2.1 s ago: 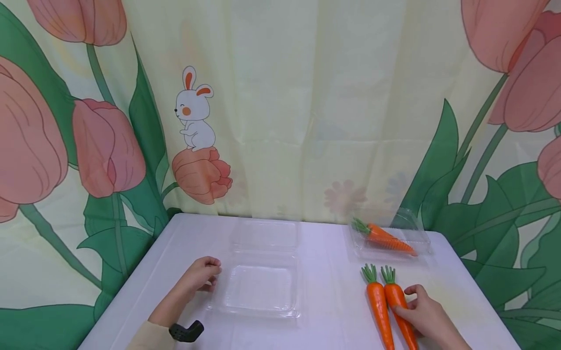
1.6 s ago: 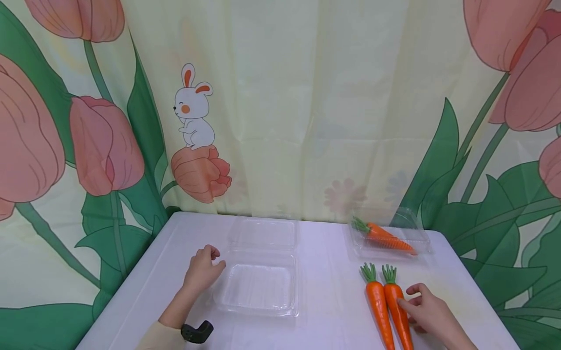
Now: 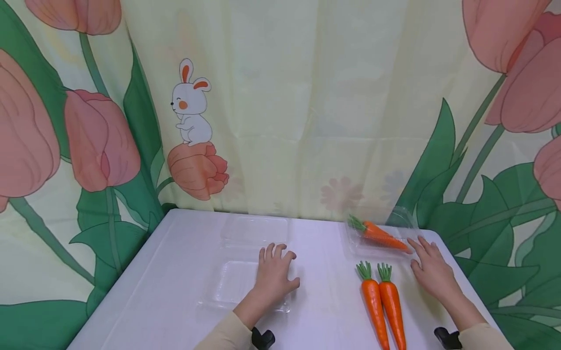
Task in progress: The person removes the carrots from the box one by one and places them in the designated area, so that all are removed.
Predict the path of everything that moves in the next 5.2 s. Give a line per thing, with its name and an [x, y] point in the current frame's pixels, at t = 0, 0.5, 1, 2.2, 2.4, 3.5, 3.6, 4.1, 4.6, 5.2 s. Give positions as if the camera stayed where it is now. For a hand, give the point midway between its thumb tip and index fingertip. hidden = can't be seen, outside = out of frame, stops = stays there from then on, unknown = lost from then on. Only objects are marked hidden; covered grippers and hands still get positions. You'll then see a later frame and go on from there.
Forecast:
clear plastic clamshell box: [248, 266] [241, 265] [224, 265] [196, 264] stops
clear plastic clamshell box: [382, 233] [375, 233] [352, 235] [314, 249] [312, 252] [309, 258] stops
orange toy carrot: [380, 235] [373, 235] [351, 235] [313, 251] [311, 255] [308, 262] stops
left hand: [299, 270] [289, 268] [274, 267] [244, 264] [246, 265] [272, 271] [272, 272] [272, 275] [273, 278] [271, 282]
right hand: [415, 253] [399, 250] [375, 250] [338, 267] [336, 273] [354, 276] [354, 277] [356, 281] [355, 285] [354, 287]

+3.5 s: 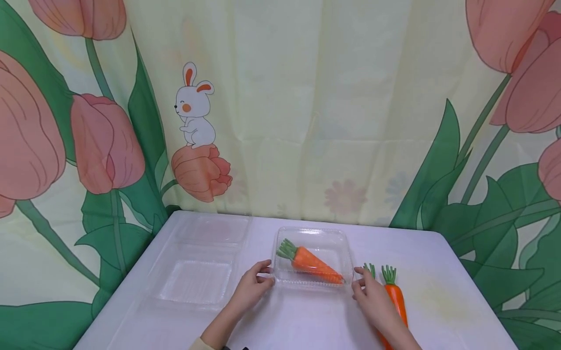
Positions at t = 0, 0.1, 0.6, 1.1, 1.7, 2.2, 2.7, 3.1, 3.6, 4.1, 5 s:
orange toy carrot: [311, 263] [311, 263] [311, 265] [310, 266] [310, 267] [309, 268] [310, 268] [310, 269] [311, 271] [311, 277] [312, 287]
left hand: [275, 273] [275, 274] [275, 277] [276, 280] [274, 284] [275, 285] [277, 285] [270, 274] [274, 271] [274, 275] [273, 283]
right hand: [357, 278] [358, 279] [359, 283] [359, 287] [358, 289] [358, 290] [358, 290] [358, 292] [361, 290] [363, 277] [366, 232]

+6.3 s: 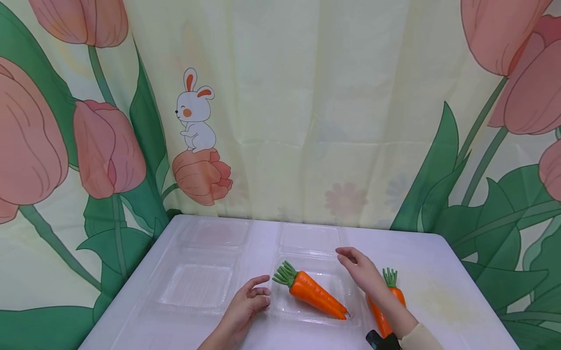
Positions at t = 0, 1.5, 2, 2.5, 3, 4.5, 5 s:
orange toy carrot: [312, 292] [307, 298] [308, 292] [310, 283] [316, 273] [332, 274] [346, 278]
right hand: [340, 256] [311, 303] [308, 299] [311, 287] [320, 273] [335, 273] [351, 278]

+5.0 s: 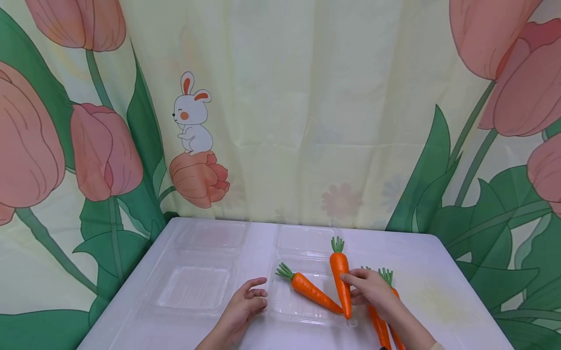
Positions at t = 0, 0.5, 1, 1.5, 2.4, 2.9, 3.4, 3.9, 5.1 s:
orange toy carrot: [342, 278] [359, 286] [382, 294] [404, 303] [411, 309] stops
right hand: [347, 278] [365, 287] [390, 296] [412, 307] [422, 314] [425, 306] [414, 289] [388, 276] [324, 276]

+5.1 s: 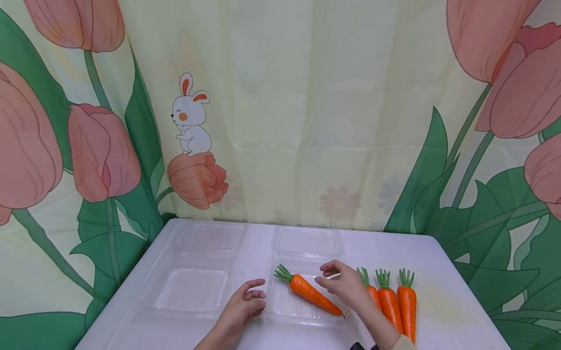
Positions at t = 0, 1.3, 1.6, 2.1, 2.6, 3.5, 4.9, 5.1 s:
orange toy carrot: [308, 291] [307, 292] [308, 291] [307, 292] [307, 288] [314, 277] [347, 281] [354, 283]
right hand: [322, 277] [304, 290] [305, 292] [305, 291] [306, 285] [317, 269] [349, 267] [356, 268]

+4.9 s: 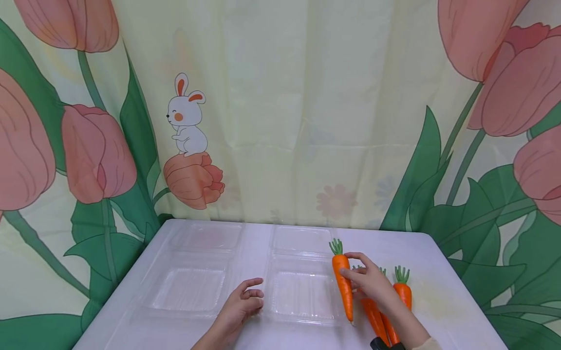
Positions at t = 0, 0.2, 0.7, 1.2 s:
orange toy carrot: [344, 279] [350, 281] [365, 283] hidden
right hand: [346, 265] [352, 266] [368, 268] unknown

